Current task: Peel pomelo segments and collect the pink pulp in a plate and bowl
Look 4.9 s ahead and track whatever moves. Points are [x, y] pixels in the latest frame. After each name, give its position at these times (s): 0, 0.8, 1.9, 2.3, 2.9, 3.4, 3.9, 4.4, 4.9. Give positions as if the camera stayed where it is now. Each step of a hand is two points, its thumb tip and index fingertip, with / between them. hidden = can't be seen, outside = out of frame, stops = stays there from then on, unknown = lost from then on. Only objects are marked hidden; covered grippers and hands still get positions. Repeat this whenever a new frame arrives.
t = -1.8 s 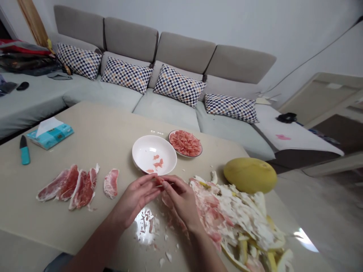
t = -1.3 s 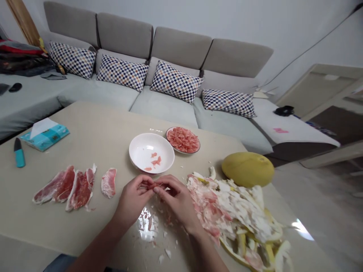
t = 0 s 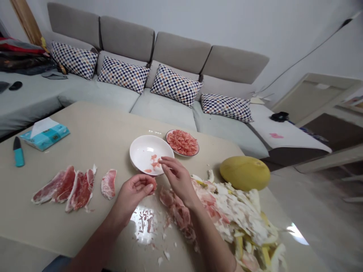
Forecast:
small chunk of pink pomelo pulp: [150, 184] [159, 189] [153, 187] [153, 188] [156, 189] [155, 189] [148, 190] [153, 189] [155, 191]
left hand: [155, 184]/[154, 182] [158, 189]/[156, 186] [154, 184]/[153, 182] [154, 184]/[155, 184] [159, 189]/[158, 189] [158, 188]/[158, 188] [156, 187]/[156, 190] [158, 189]/[158, 192] [156, 192]/[150, 196]
right hand: [163, 165]/[158, 163] [167, 183]/[162, 184] [168, 183]/[165, 179] [166, 184]/[163, 179] [160, 186]/[157, 182] [158, 187]/[155, 184] [160, 186]/[156, 186] [157, 187]/[154, 187] [163, 185]/[162, 186]

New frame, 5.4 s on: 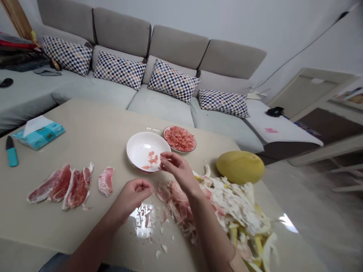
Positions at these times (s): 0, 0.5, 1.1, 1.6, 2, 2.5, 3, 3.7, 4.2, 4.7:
small chunk of pink pomelo pulp: [154, 190] [156, 192] [154, 194] [158, 189] [160, 188] [162, 190] [158, 191] [161, 192] [162, 193] [161, 200]
left hand: [155, 189]/[153, 191] [162, 193]/[159, 199] [151, 180]/[161, 182] [157, 186]/[161, 181] [160, 188]/[159, 183] [162, 190]/[161, 185] [158, 184]/[158, 185] [165, 193]/[163, 191] [165, 194]/[166, 192] [165, 192]/[165, 195]
right hand: [161, 161]/[160, 156] [160, 196]/[156, 190] [178, 202]/[177, 187] [159, 194]/[156, 187] [161, 193]/[163, 183] [166, 194]/[163, 187] [161, 195]/[159, 189] [168, 193]/[164, 191] [167, 194]/[164, 197] [168, 192]/[166, 199]

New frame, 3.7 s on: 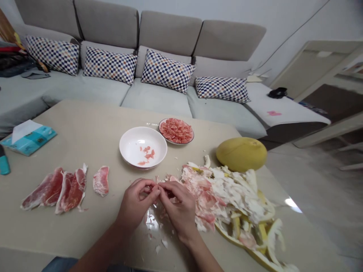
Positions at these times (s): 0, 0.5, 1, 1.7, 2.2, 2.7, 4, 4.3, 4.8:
small chunk of pink pomelo pulp: [155, 188] [157, 189] [155, 197] [149, 188] [142, 149] [153, 184] [154, 187] [158, 190] [157, 192]
left hand: [158, 189]/[158, 187] [159, 190]/[160, 188] [158, 188]/[160, 191] [151, 179]/[153, 179] [150, 143]/[146, 144] [154, 183]/[152, 175] [159, 191]/[157, 177] [159, 191]/[156, 189] [159, 192]/[157, 189]
right hand: [162, 188]/[157, 187] [161, 190]/[159, 192] [161, 188]/[161, 194] [185, 177]/[187, 188] [185, 176]/[185, 165] [181, 179]/[178, 174] [158, 193]/[157, 184] [163, 188]/[159, 191] [158, 192]/[157, 191]

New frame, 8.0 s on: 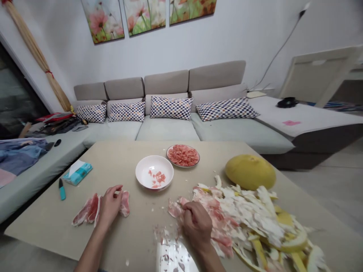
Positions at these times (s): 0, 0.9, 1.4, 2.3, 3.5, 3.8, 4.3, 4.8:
small pomelo segment with white membrane: [124, 202] [131, 207] [163, 216] [159, 221] [144, 219] [145, 219] [144, 214] [146, 221]
left hand: [122, 190]/[123, 187] [127, 208]/[123, 199] [153, 208]/[153, 199] [161, 219]/[161, 208] [144, 209]/[152, 208] [147, 212]/[155, 205] [141, 203]/[151, 196] [147, 209]/[155, 198]
right hand: [190, 210]/[184, 212] [181, 212]/[177, 216] [163, 203]/[163, 200] [165, 216]/[166, 219] [148, 202]/[146, 202] [153, 196]/[150, 199] [159, 185]/[157, 185] [154, 206]/[153, 205]

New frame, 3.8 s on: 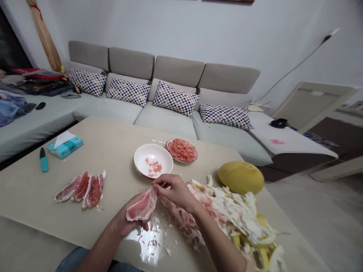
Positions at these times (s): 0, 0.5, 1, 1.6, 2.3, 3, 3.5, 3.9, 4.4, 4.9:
small pomelo segment with white membrane: [142, 206] [141, 200] [144, 209] [149, 205] [149, 208] [145, 213] [143, 215] [143, 215] [141, 214] [135, 203]
left hand: [149, 201]/[156, 194] [143, 190]/[151, 184] [149, 197]/[157, 187] [152, 207]/[155, 191] [157, 211]/[159, 197] [150, 198]/[157, 198] [152, 198]/[156, 204] [152, 202]/[156, 201] [150, 210]/[154, 199] [137, 187]/[150, 188]
right hand: [156, 185]/[152, 188] [163, 175]/[159, 174] [158, 197]/[157, 195] [159, 207]/[156, 213] [158, 219]/[156, 228] [154, 210]/[154, 209] [157, 211]/[155, 215] [154, 214]/[149, 207] [175, 197]/[174, 203] [192, 201]/[190, 196]

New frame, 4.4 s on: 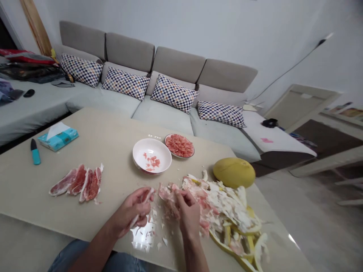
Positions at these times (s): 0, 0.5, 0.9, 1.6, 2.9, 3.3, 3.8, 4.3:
small pomelo segment with white membrane: [142, 207] [136, 196] [139, 204] [139, 200] [143, 205] [145, 206] [135, 197] [135, 197]
left hand: [151, 204]/[155, 192] [137, 181]/[150, 181] [142, 185]/[151, 185] [143, 185]/[152, 183] [150, 189]/[157, 184] [154, 195]/[159, 186] [138, 182]/[150, 183] [138, 181]/[148, 181]
right hand: [175, 191]/[173, 196] [190, 194]/[189, 189] [149, 198]/[146, 195] [152, 202]/[151, 196] [152, 209]/[150, 214] [158, 203]/[156, 205] [192, 203]/[188, 193] [143, 206]/[141, 203]

